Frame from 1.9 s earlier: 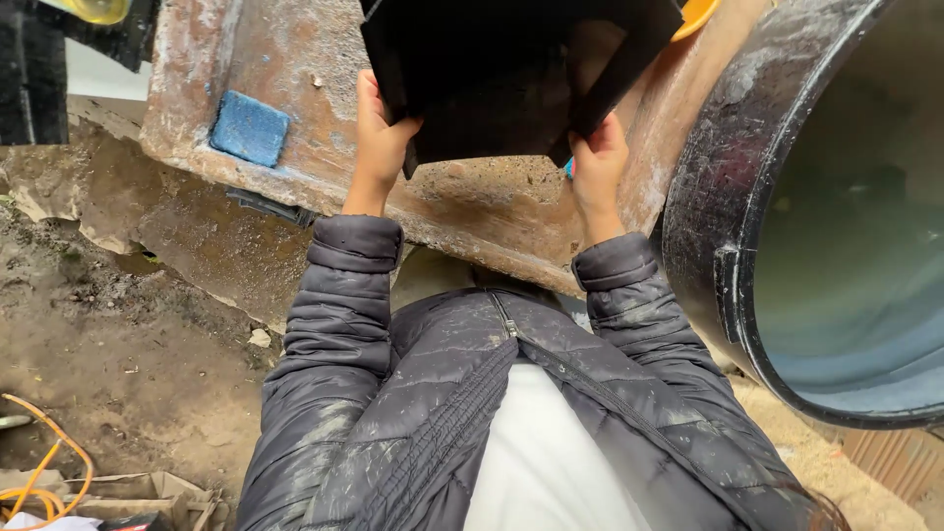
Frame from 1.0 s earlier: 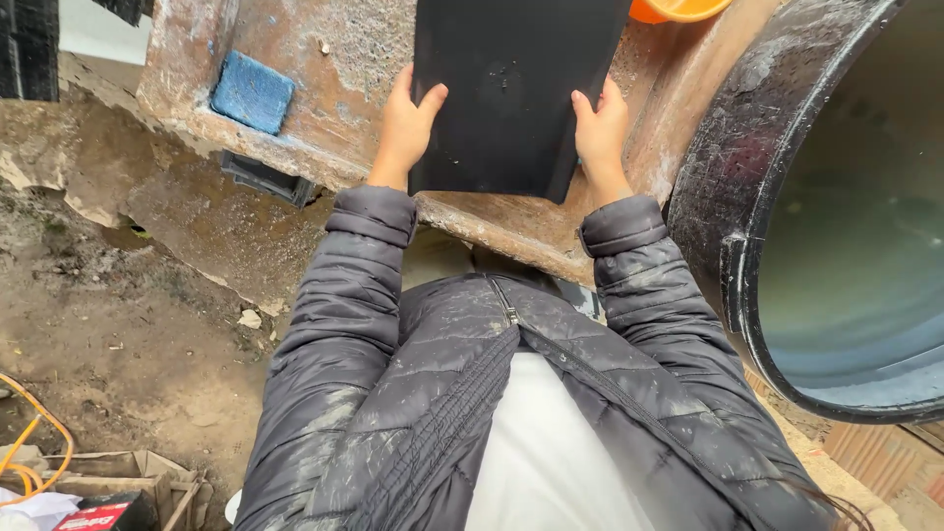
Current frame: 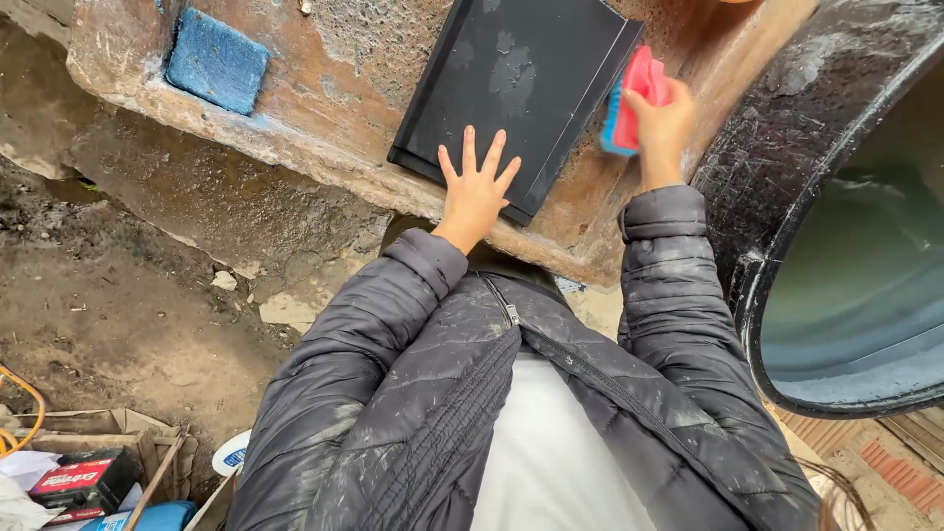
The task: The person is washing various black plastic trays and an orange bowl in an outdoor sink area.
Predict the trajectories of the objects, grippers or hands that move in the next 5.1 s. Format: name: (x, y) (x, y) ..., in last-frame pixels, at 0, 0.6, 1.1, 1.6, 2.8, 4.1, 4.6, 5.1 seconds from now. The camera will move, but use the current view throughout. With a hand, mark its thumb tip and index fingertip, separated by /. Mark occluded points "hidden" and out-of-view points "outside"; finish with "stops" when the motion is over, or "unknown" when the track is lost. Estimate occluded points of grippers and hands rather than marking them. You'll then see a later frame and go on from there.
stack of black plastic trays: (516, 96) (512, 93) (509, 105) (506, 111) (504, 89) (506, 74) (469, 54) (481, 62)
pink scrub brush with blue bristles: (631, 100) (506, 76) (523, 102) (538, 82) hidden (578, 122) stops
orange plastic bowl: outside outside outside outside outside (942, 100) (877, 154) outside
left hand: (507, 202)/(520, 158) (496, 186)/(519, 159) (498, 191)/(518, 166) (494, 189)/(517, 162) (483, 187)/(512, 158) (499, 146)/(495, 140) (485, 152)/(479, 131) (492, 156)/(489, 135)
right hand: (631, 90)/(655, 76) (520, 95)/(528, 62) (538, 116)/(536, 71) (547, 96)/(540, 70) unknown

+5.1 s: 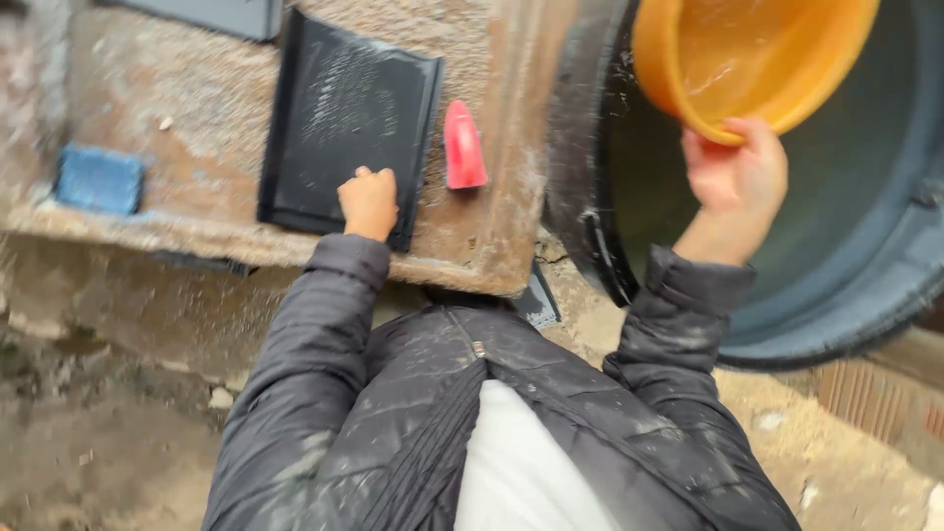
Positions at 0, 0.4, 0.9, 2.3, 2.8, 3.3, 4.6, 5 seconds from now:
stack of black plastic trays: (351, 130) (333, 143) (329, 141) (385, 158) (406, 153) (422, 138) (413, 81) (409, 80)
orange plastic bowl: (755, 52) (481, 96) (407, 165) (427, 101) (457, 107) (541, 86) (545, 55) (545, 55)
left hand: (394, 205)/(382, 188) (395, 203)/(376, 162) (396, 192)/(384, 157) (351, 156)/(334, 127) (369, 172)/(353, 144) (367, 166)/(344, 144) (332, 134)/(280, 66) (344, 117)/(320, 67)
right hand: (730, 119)/(732, 88) (540, 170)/(523, 141) (470, 203)/(480, 136) (498, 161)/(510, 100) (518, 162)/(552, 86) (574, 140)/(593, 94) (460, 119)/(466, 80) (449, 119)/(461, 95)

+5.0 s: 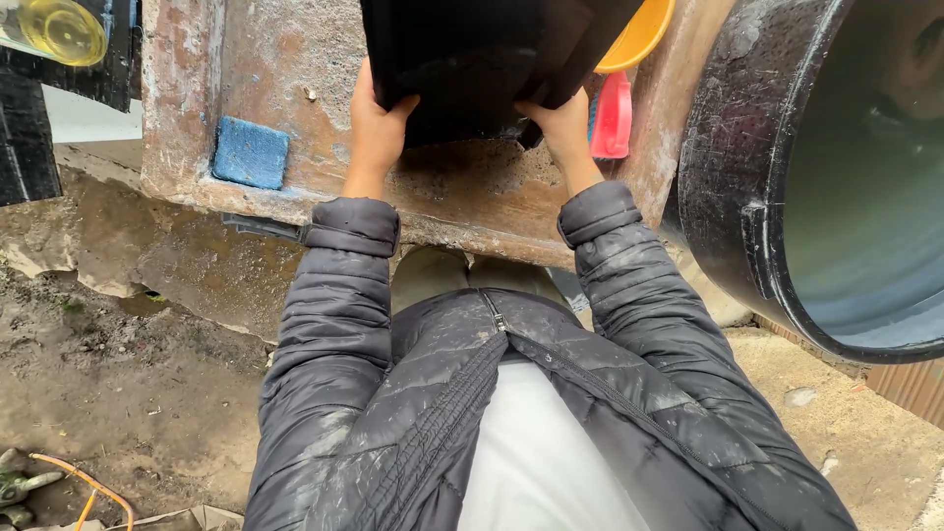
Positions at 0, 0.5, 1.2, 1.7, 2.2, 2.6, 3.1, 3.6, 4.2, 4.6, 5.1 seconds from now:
stack of black plastic trays: (484, 62) (472, 66) (478, 68) (483, 69) (508, 85) (536, 103) (649, 165) (704, 346) (606, 297) (605, 277) (590, 218)
left hand: (418, 96)/(400, 46) (415, 89)/(391, 45) (420, 89)/(396, 41) (419, 101)/(394, 48) (420, 132)/(409, 99) (440, 123)/(430, 101) (597, 140)/(562, 14) (656, 260)/(692, 214) (529, 230)/(549, 221) (545, 253)/(565, 238) (537, 225)/(556, 209)
right hand: (519, 104)/(534, 80) (514, 95)/(571, 58) (513, 96)/(574, 60) (518, 102)/(559, 71) (540, 131)/(551, 109) (567, 141)/(577, 125) (611, 216)/(621, 212) (610, 349)/(612, 349) (535, 305)/(535, 310) (534, 281)/(530, 287) (527, 244)/(523, 250)

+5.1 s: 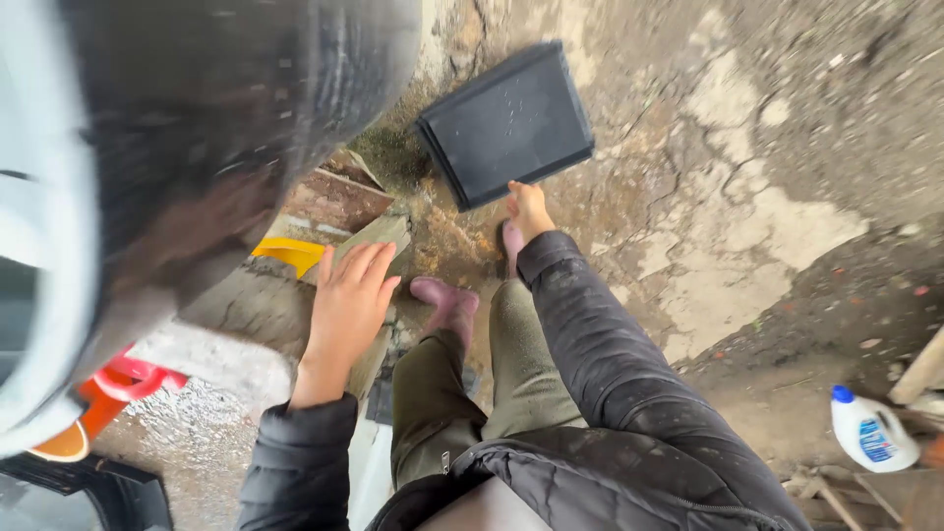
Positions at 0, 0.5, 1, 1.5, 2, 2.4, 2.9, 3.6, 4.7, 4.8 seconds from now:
orange plastic bowl: (71, 431) (71, 431) (71, 431) (71, 431) (71, 431) (71, 431) (71, 431) outside outside outside
black plastic tray: hidden outside outside outside outside outside (166, 316) (229, 237) (218, 240) (202, 254)
left hand: (398, 281)/(391, 246) (314, 374)/(283, 355) (192, 384)/(164, 374) outside outside (139, 371)/(127, 368) (310, 353)/(290, 339) (302, 302)/(279, 290) (270, 343)/(231, 343) (277, 322)/(212, 329)
right hand: (512, 180)/(523, 180) (299, 232)/(284, 211) (179, 284)/(160, 264) outside outside (141, 196)/(129, 182) (238, 177)/(243, 149) (197, 92)/(195, 76) outside unknown

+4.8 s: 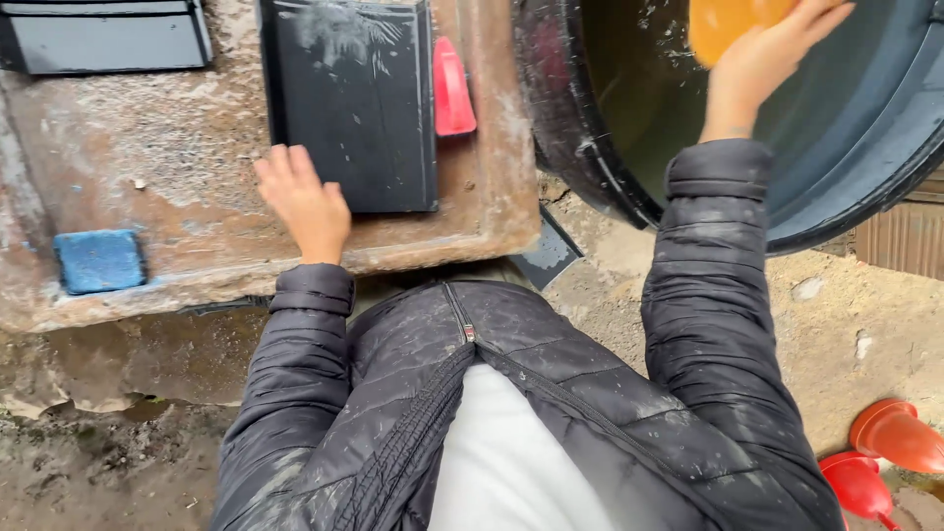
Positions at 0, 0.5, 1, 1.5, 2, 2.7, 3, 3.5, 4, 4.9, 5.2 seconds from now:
orange plastic bowl: (733, 24) outside (472, 60) (470, 96) (498, 83) (506, 64) (522, 25) outside outside outside outside
black plastic tray: (351, 100) (355, 94) (366, 107) (369, 101) (377, 103) (372, 104) (364, 74) hidden hidden (326, 51) (289, 63)
left hand: (334, 186)/(297, 148) (447, 201)/(431, 134) (430, 195)/(413, 125) (435, 188)/(410, 119) (432, 175)/(414, 125) (429, 159)/(431, 151) (412, 101)/(405, 95) unknown
right hand: (776, 35)/outside (750, 41)/outside (545, 113)/(518, 59) (540, 128)/(534, 52) (568, 109)/(560, 38) (575, 93)/(565, 27) (589, 35)/outside outside outside outside (416, 16)/outside

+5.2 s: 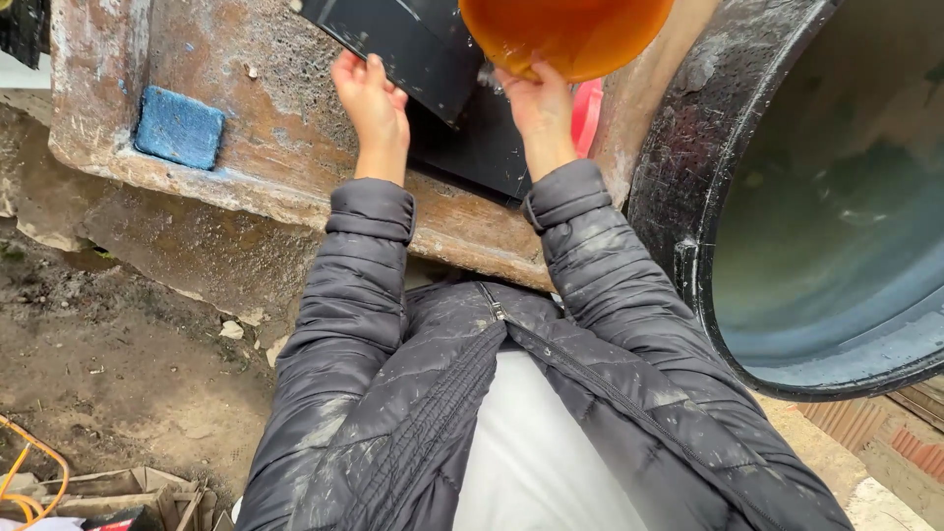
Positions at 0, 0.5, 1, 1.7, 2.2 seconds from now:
orange plastic bowl: (565, 22) (653, 31) (878, 97) (822, 147) (782, 117)
black plastic tray: (406, 41) (380, 38) (479, 83) (482, 111) (477, 114)
left hand: (371, 56)/(358, 46) (327, 40)/(312, 29) (459, 131)/(464, 109) (471, 189)/(496, 165) (468, 183)/(479, 163)
right hand: (536, 58)/(547, 35) (630, 35)/(640, 12) (937, 90)/outside (808, 195)/(814, 167) (781, 216)/(782, 152)

